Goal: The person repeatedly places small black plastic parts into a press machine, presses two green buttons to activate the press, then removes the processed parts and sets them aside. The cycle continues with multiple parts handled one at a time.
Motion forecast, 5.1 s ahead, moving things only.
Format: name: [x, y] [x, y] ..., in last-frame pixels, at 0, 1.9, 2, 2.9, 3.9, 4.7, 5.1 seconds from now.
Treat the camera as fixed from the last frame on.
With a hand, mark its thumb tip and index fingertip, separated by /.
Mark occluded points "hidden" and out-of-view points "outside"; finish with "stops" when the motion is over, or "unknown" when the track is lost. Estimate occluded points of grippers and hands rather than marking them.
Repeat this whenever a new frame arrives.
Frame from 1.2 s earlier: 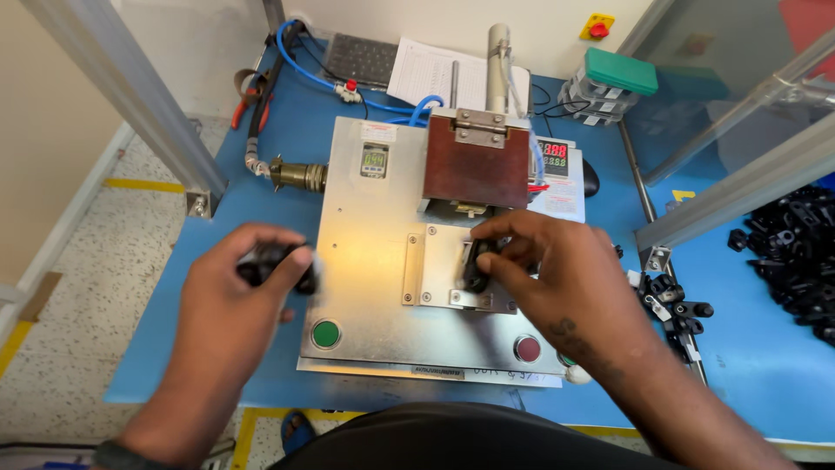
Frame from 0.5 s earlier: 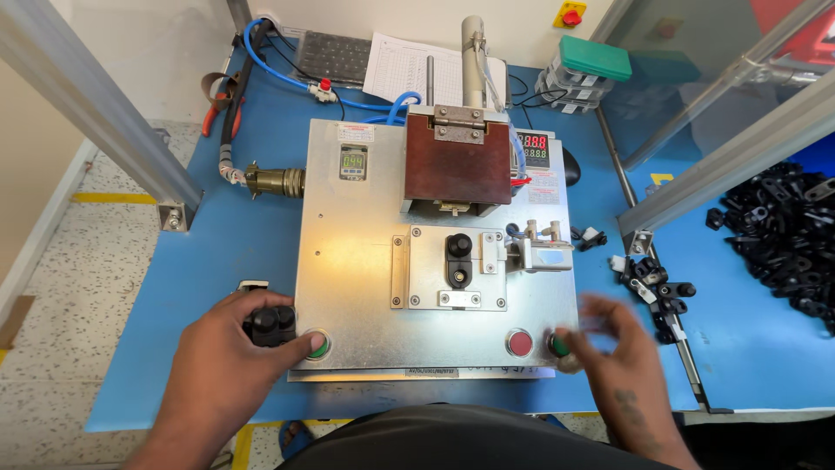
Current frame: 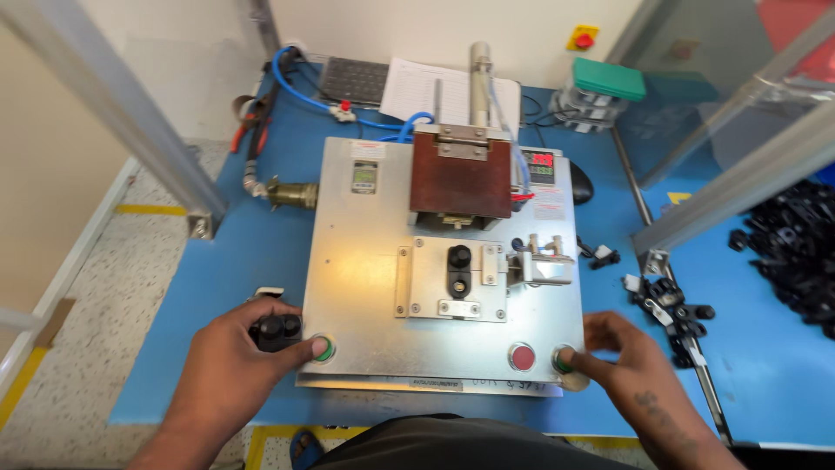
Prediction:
black plastic switch part: [459, 270] [459, 270] [459, 270] [459, 270] [354, 201] [285, 331] [278, 333]
right hand: [557, 339]/[574, 327] [499, 264]/[490, 257] [540, 278]/[546, 258] [602, 343]/[612, 339] [470, 267]/[471, 246] [569, 330]/[605, 291] [559, 346]/[561, 348]

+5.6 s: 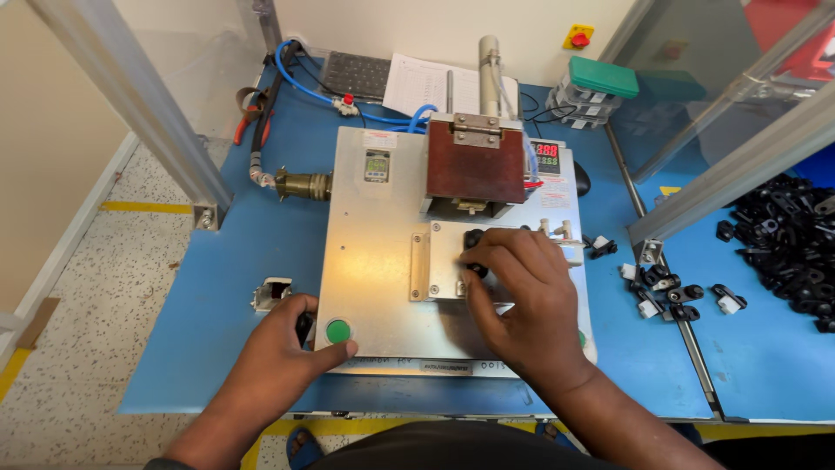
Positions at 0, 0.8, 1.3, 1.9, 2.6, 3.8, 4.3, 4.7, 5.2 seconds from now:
black plastic switch part: [304, 325] [313, 324] [309, 325] [297, 320] [290, 320] [389, 246] [460, 201] [250, 289] [299, 313]
black plastic switch part: [475, 253] [478, 254] [478, 254] [478, 254] [478, 254] [478, 254] [484, 236] [282, 287] [308, 318]
black plastic switch part: [585, 240] [585, 240] [585, 240] [585, 240] [585, 240] [565, 242] [530, 249] [478, 255] [474, 254]
left hand: [359, 342]/[333, 320] [372, 348]/[346, 316] [357, 325]/[347, 324] [348, 331]/[333, 322] [336, 327]/[320, 322] [422, 250]/[414, 229] [491, 206]/[471, 191] [302, 281]/[288, 276] [351, 329]/[334, 312]
right hand: [467, 275]/[468, 256] [499, 250]/[486, 242] [588, 301]/[611, 280] [568, 339]/[570, 342] [554, 334]/[564, 338] [566, 245]/[557, 230] [540, 238]/[538, 221] [466, 242]/[474, 227] [574, 302]/[605, 271]

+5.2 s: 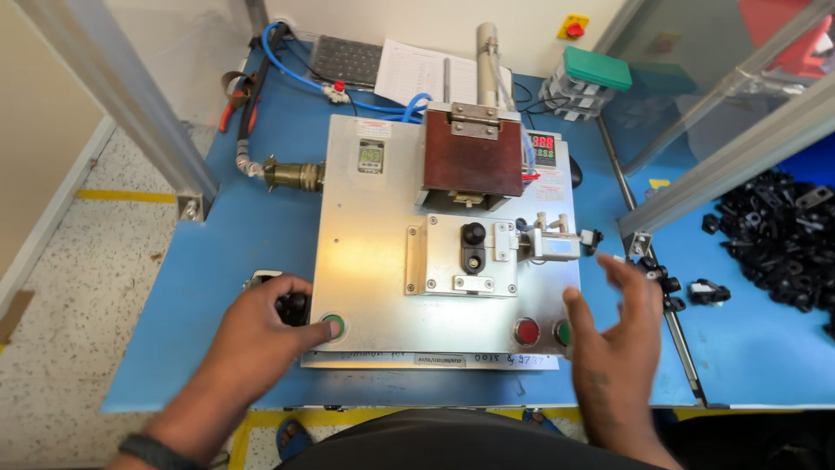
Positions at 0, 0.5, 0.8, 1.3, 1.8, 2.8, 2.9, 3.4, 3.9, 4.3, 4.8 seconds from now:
black plastic switch part: [290, 307] [278, 311] [252, 319] [260, 320] [276, 318] [259, 316] [253, 314] [231, 294] [405, 226] [355, 202] [279, 314]
black plastic switch part: [299, 311] [291, 310] [276, 313] [284, 311] [297, 313] [280, 315] [274, 314] [257, 289] [426, 225] [375, 201] [303, 311]
black plastic switch part: [472, 247] [472, 247] [472, 247] [474, 243] [474, 247] [473, 247] [473, 247] [473, 247] [473, 247] [394, 229] [287, 324]
black plastic switch part: hidden hidden hidden hidden hidden hidden hidden [556, 231] [582, 207] [476, 247] [485, 241]
left hand: [344, 322]/[326, 305] [331, 323]/[316, 308] [291, 300]/[293, 291] [309, 309]/[312, 309] [335, 319]/[326, 318] [320, 325]/[299, 323] [316, 322]/[293, 320] [289, 285]/[283, 283] [450, 246]/[431, 216] [399, 214]/[383, 199] [335, 317]/[321, 311]
right hand: [567, 294]/[598, 263] [552, 326]/[560, 334] [522, 264]/[537, 235] [474, 259]/[474, 252] [490, 236]/[480, 227] [550, 329]/[550, 322] [546, 329]/[544, 322] [587, 229]/[587, 225] [586, 213]/[601, 193] [476, 238]/[475, 221] [463, 238]/[471, 216]

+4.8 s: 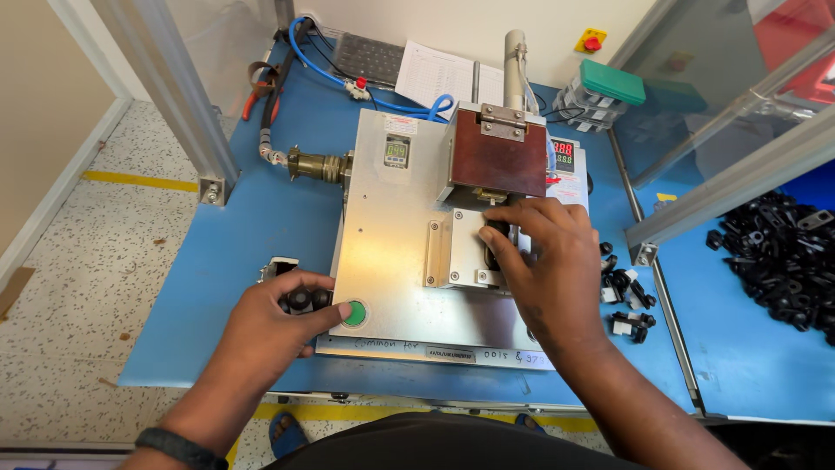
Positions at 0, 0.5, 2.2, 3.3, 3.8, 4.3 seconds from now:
black plastic switch part: [497, 243] [475, 245] [493, 243] [480, 242] stops
right hand: [483, 236]/[492, 215] [568, 332]/[567, 332] [511, 233]/[499, 235] [545, 325]/[552, 326] [607, 289]/[613, 283] [617, 296]/[615, 279]

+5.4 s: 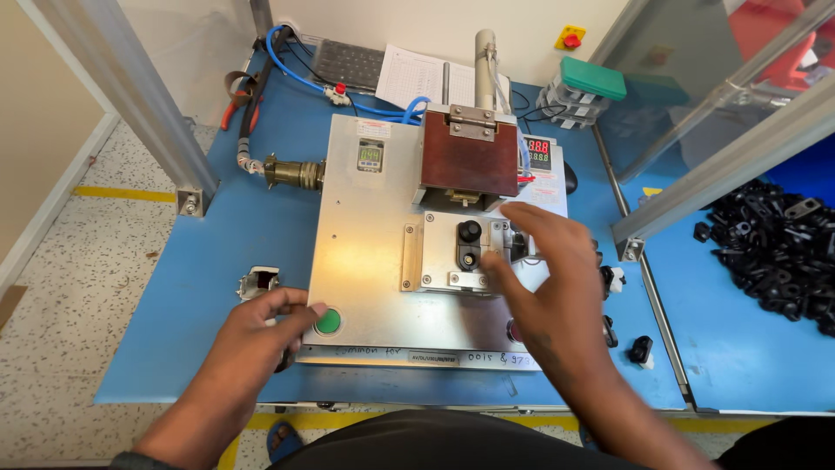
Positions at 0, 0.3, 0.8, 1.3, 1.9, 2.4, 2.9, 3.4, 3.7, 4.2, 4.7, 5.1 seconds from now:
black plastic switch part: [282, 342] [278, 346] [271, 352] [249, 319] [275, 319] [297, 319] [272, 318] [251, 314] [278, 261] [433, 220] [272, 208] [267, 314]
black plastic switch part: [468, 244] [468, 244] [468, 244] [467, 243] [470, 247] [470, 245] [470, 245] [470, 245] [470, 245] [470, 244] [312, 212] [291, 301]
black plastic switch part: [641, 350] [641, 350] [641, 350] [641, 350] [641, 350] [641, 350] [641, 350] [641, 350] [591, 325] [565, 296] [474, 246] [471, 246]
left hand: [320, 309]/[319, 314] [322, 322]/[317, 315] [307, 318]/[308, 316] [256, 288]/[257, 298] [325, 306]/[333, 314] [343, 317]/[340, 320] [313, 319]/[307, 317] [293, 313]/[285, 316] [315, 277]/[300, 248] [464, 245]/[451, 221] [319, 202]/[308, 199] [305, 298]/[302, 298]
right hand: [495, 260]/[514, 218] [550, 324]/[557, 323] [557, 311]/[568, 301] [466, 250]/[472, 238] [475, 233]/[480, 230] [549, 290]/[568, 271] [546, 333]/[545, 333] [533, 329]/[534, 328] [579, 317]/[580, 308] [576, 282]/[573, 275] [459, 238]/[474, 226] [460, 242]/[472, 221]

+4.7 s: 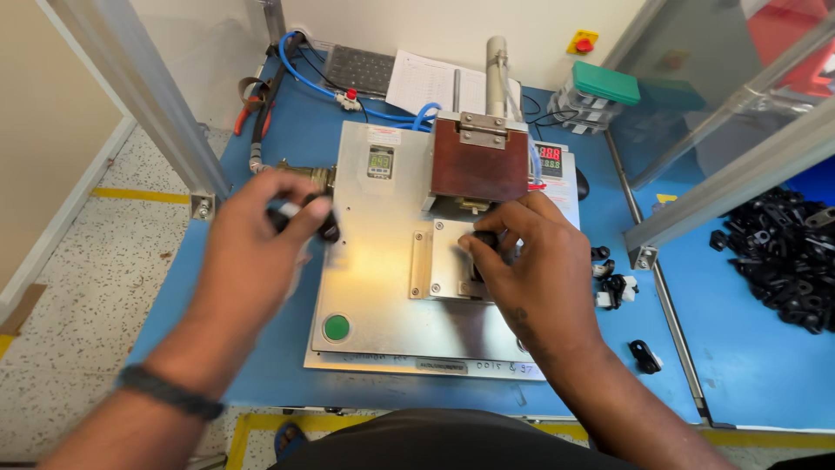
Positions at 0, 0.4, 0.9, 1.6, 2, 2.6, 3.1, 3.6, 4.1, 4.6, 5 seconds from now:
black plastic switch part: [283, 214] [277, 318] [282, 310] [260, 317] [268, 328] [287, 318] [294, 321] [287, 316] [278, 319] [261, 318] [231, 313]
black plastic switch part: [322, 219] [300, 306] [302, 303] [282, 292] [287, 291] [301, 323] [311, 317] [305, 312] [301, 313] [288, 314] [261, 310]
black plastic switch part: [484, 253] [480, 253] [455, 260] [473, 256] [480, 252] stops
left hand: [329, 209]/[318, 205] [314, 303]/[312, 302] [336, 323]/[316, 305] [279, 263]/[283, 260] [284, 277]/[290, 267] [329, 308]/[335, 306] [353, 328]/[335, 324] [343, 327]/[329, 326] [340, 327]/[325, 326] [321, 325]/[301, 324] [286, 326]/[263, 317]
right hand: [469, 245]/[484, 234] [470, 249]/[482, 229] [560, 341]/[559, 344] [474, 259]/[483, 234] [481, 265]/[480, 256] [502, 254]/[492, 245] [584, 326]/[600, 321] [559, 339]/[565, 347] [555, 338]/[560, 343] [547, 338]/[550, 339] [550, 337]/[552, 335]

